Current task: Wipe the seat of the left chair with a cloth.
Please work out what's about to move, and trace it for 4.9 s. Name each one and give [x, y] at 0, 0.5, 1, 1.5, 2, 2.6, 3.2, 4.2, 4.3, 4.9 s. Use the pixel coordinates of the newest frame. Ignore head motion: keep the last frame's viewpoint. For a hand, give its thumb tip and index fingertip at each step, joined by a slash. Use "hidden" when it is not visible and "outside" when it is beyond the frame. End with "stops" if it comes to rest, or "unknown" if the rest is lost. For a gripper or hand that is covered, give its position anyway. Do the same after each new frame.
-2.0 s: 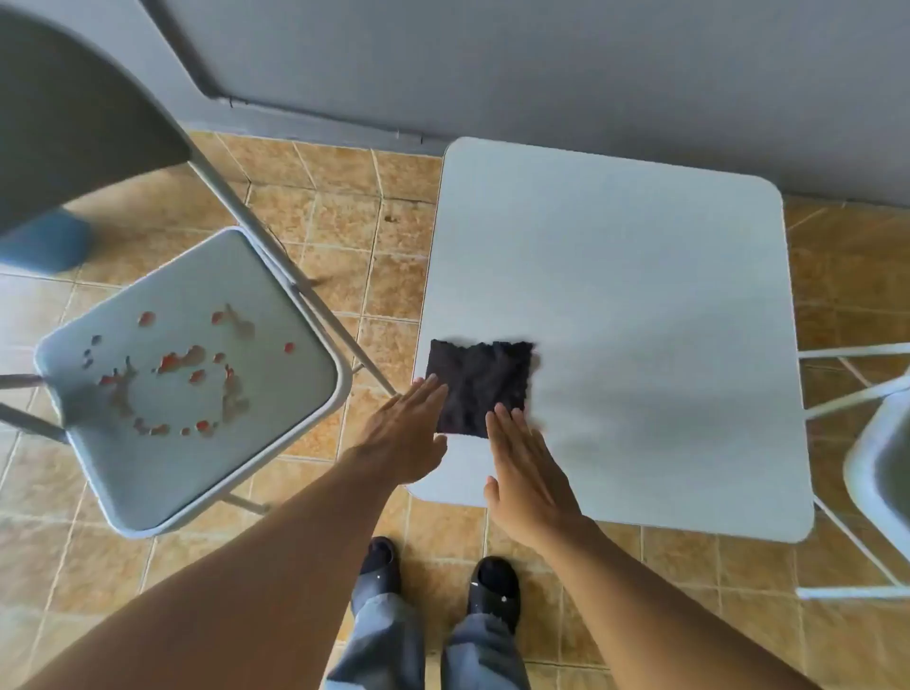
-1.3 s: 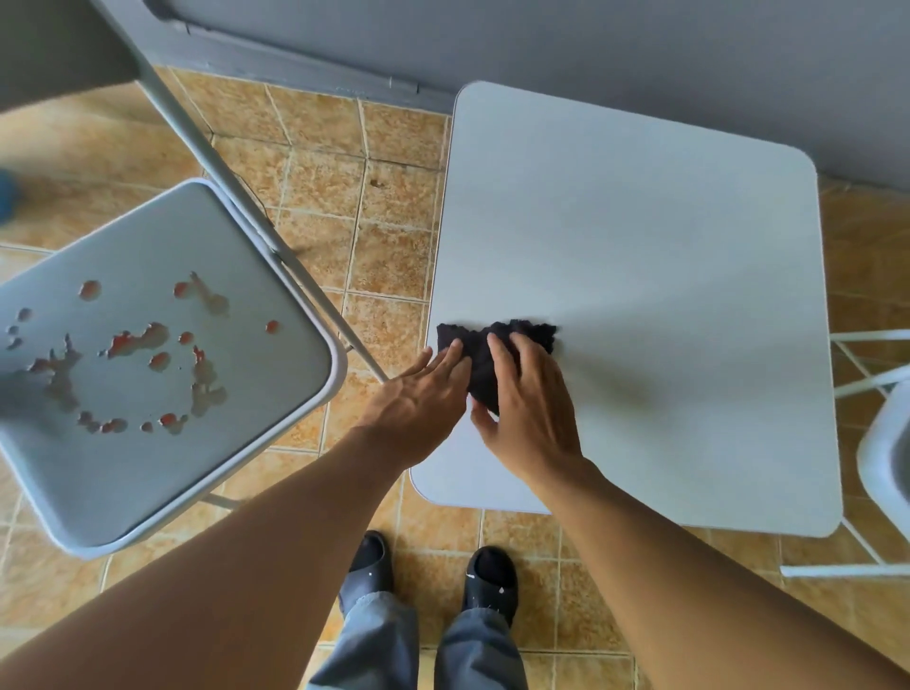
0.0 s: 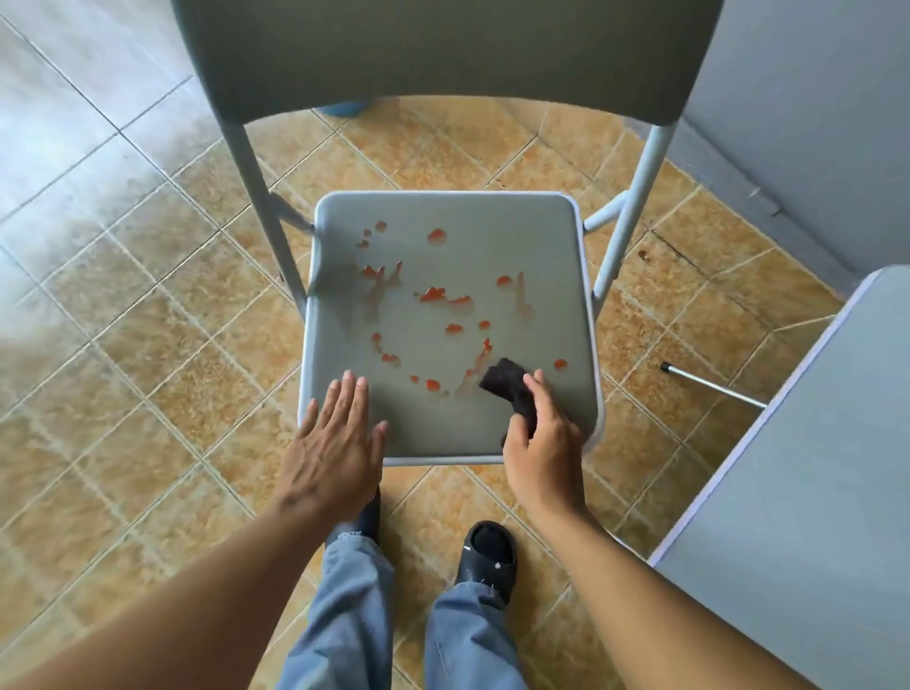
dark cloth: [512, 391] [429, 358] [437, 340] [401, 386] [377, 335] [362, 389] [362, 395] [352, 375] [351, 333] [348, 311]
left hand: [381, 420]/[359, 373] [309, 379]/[299, 332] [314, 358]/[316, 314] [312, 352]/[309, 307] [299, 349]/[306, 303] [297, 340]/[302, 295] [301, 340]/[299, 296] [278, 355]/[299, 295] stops
right hand: [523, 415]/[528, 375] [411, 387]/[416, 342] [442, 366]/[438, 333] [421, 406]/[394, 384] [383, 363]/[367, 328] [370, 407]/[341, 394] [356, 437]/[339, 410] [357, 405]/[337, 394] [359, 350]/[343, 339] [353, 339]/[336, 323]

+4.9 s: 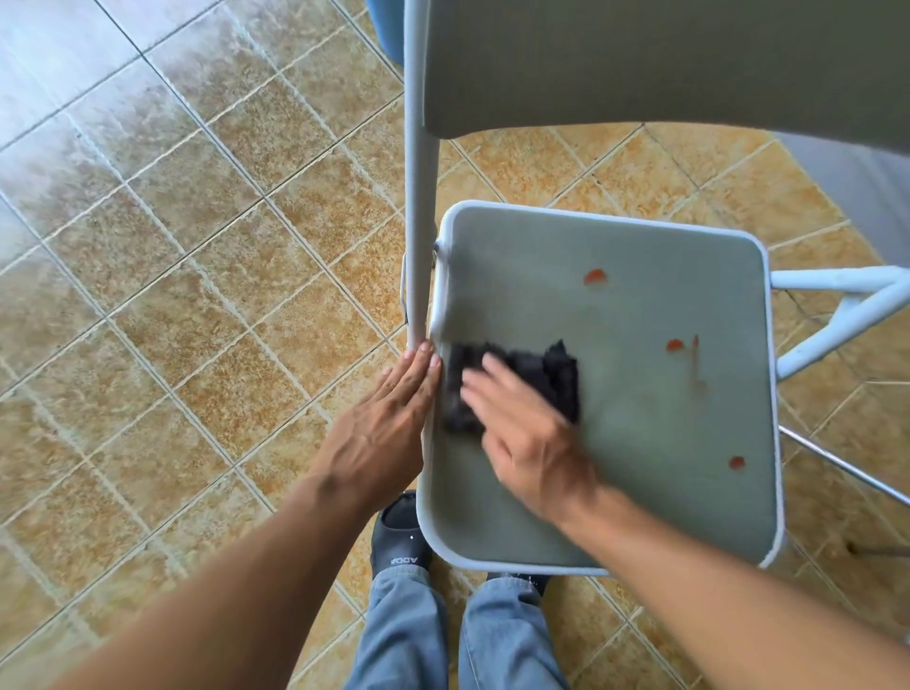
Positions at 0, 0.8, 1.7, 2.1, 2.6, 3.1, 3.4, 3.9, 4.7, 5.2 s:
dark cloth: [512, 388] [554, 453] [582, 520] [692, 258] [676, 448] [708, 419] [729, 511] [742, 304] [714, 255] [608, 371]
left hand: [403, 419]/[436, 346] [461, 382]/[476, 311] [465, 369]/[476, 299] [474, 373]/[479, 295] [576, 378]/[574, 310] [584, 392]/[583, 323] [603, 411]/[597, 339] [602, 417]/[594, 334] [494, 405]/[469, 336] [417, 412]/[453, 336]
right hand: [498, 414]/[473, 387] [545, 481]/[510, 453] [587, 546]/[547, 524] [688, 275]/[665, 239] [681, 458]/[635, 432] [695, 434]/[659, 404] [743, 527]/[693, 495] [742, 332]/[726, 286] [702, 257]/[680, 234] [604, 377]/[568, 358]

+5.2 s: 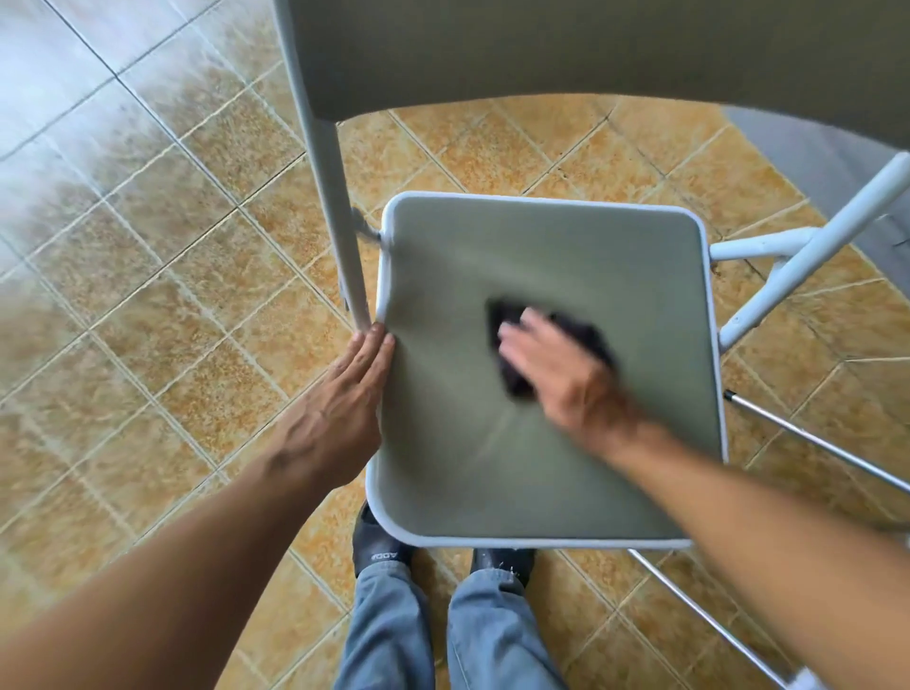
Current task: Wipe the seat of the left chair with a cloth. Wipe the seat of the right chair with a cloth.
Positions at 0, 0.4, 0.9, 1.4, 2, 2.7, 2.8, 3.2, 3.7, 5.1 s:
dark cloth: [547, 350] [475, 318] [452, 570] outside hidden outside outside outside outside outside
left hand: [359, 396]/[390, 321] [343, 407]/[375, 327] [359, 497]/[417, 397] outside unknown
right hand: [542, 355]/[512, 340] [456, 344]/[432, 319] [481, 607]/[443, 543] outside unknown

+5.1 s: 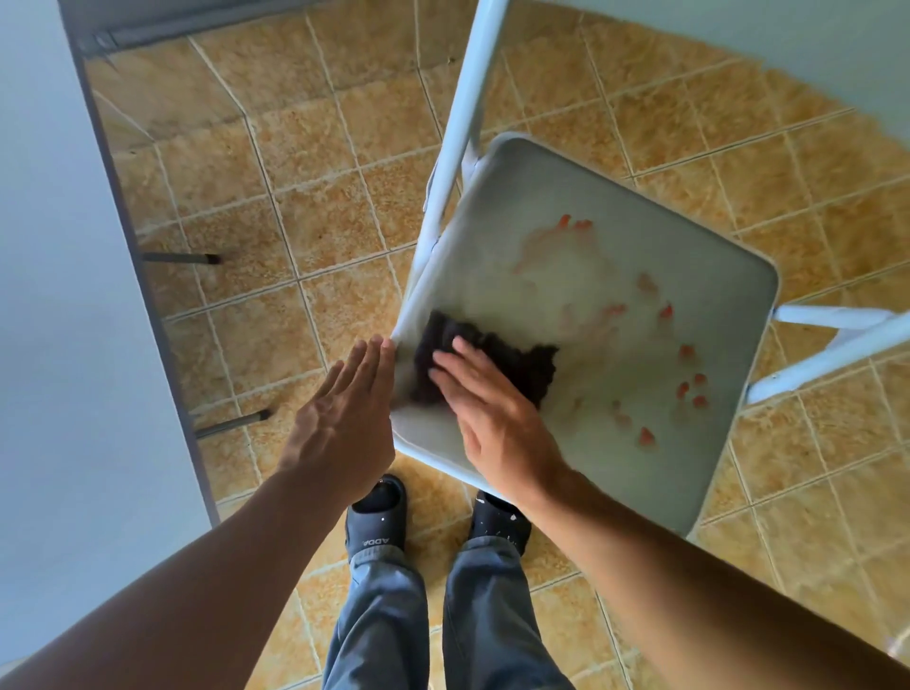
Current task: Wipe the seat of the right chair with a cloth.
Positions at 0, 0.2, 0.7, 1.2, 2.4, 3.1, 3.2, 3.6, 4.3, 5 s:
dark cloth: [483, 366] [495, 445] [562, 230] [529, 296] [571, 195] [625, 200] [608, 250] [595, 410] [619, 497] [661, 468]
left hand: [370, 412]/[385, 340] [397, 383]/[422, 323] [398, 373]/[423, 322] [398, 365]/[428, 310] [404, 365]/[429, 313] [413, 359]/[433, 307] [415, 355]/[434, 304] [474, 388]/[495, 335] [553, 396]/[566, 345] [529, 395]/[567, 345]
right hand: [466, 400]/[441, 369] [488, 471]/[456, 451] [543, 253]/[528, 230] [517, 314]/[493, 293] [561, 224]/[543, 184] [621, 224]/[596, 191] [596, 287]/[574, 242] [589, 430]/[560, 403] [607, 538]/[579, 502] [659, 527]/[619, 458]

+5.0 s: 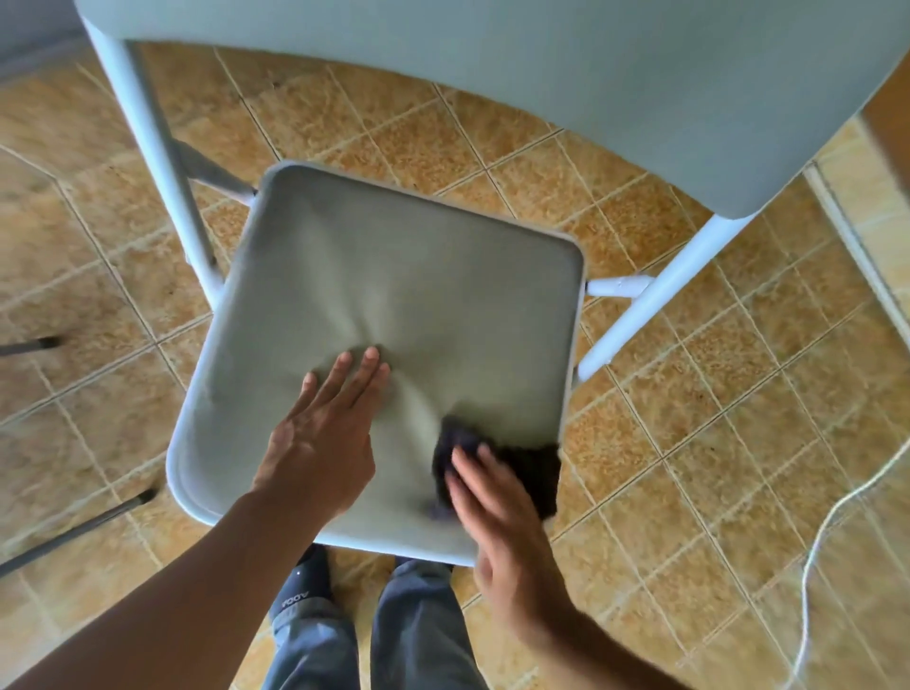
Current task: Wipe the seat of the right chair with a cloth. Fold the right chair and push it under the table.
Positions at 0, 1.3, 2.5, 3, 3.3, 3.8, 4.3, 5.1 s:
dark cloth: [495, 472] [332, 461] [364, 228] [446, 311] [372, 337] [21, 578] outside outside
left hand: [345, 432]/[380, 370] [189, 490]/[198, 409] [205, 448]/[211, 382] [213, 455]/[208, 380] [256, 482]/[226, 388] outside outside outside
right hand: [499, 533]/[452, 473] [289, 505]/[257, 464] [322, 244]/[307, 232] [446, 338]/[405, 322] [338, 365]/[310, 345] outside outside outside

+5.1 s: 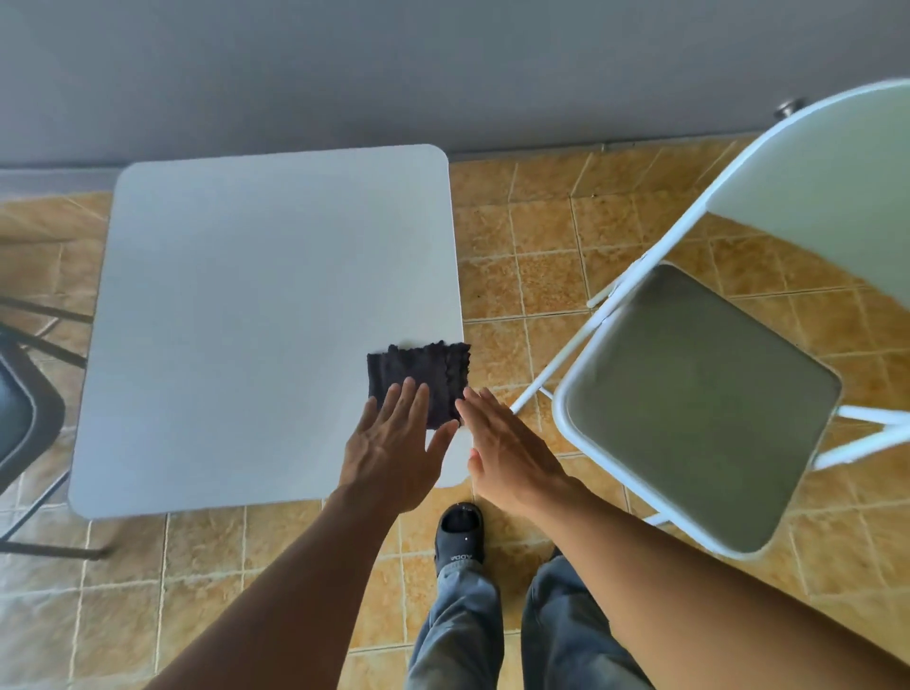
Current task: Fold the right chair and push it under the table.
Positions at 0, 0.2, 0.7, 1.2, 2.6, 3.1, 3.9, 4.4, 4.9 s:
white-framed folding chair: [728, 363] [728, 363] [728, 363] [728, 363] [739, 373] [726, 371] [627, 346] [575, 329] [551, 323]
left hand: [452, 422]/[422, 377] [541, 409]/[501, 350] outside outside outside outside outside outside/[828, 249] [857, 299]/[826, 286]
right hand: [470, 441]/[462, 386] [550, 439]/[547, 374] outside outside outside outside outside/[886, 155] [836, 163]/[797, 192] [788, 177]/[751, 189]

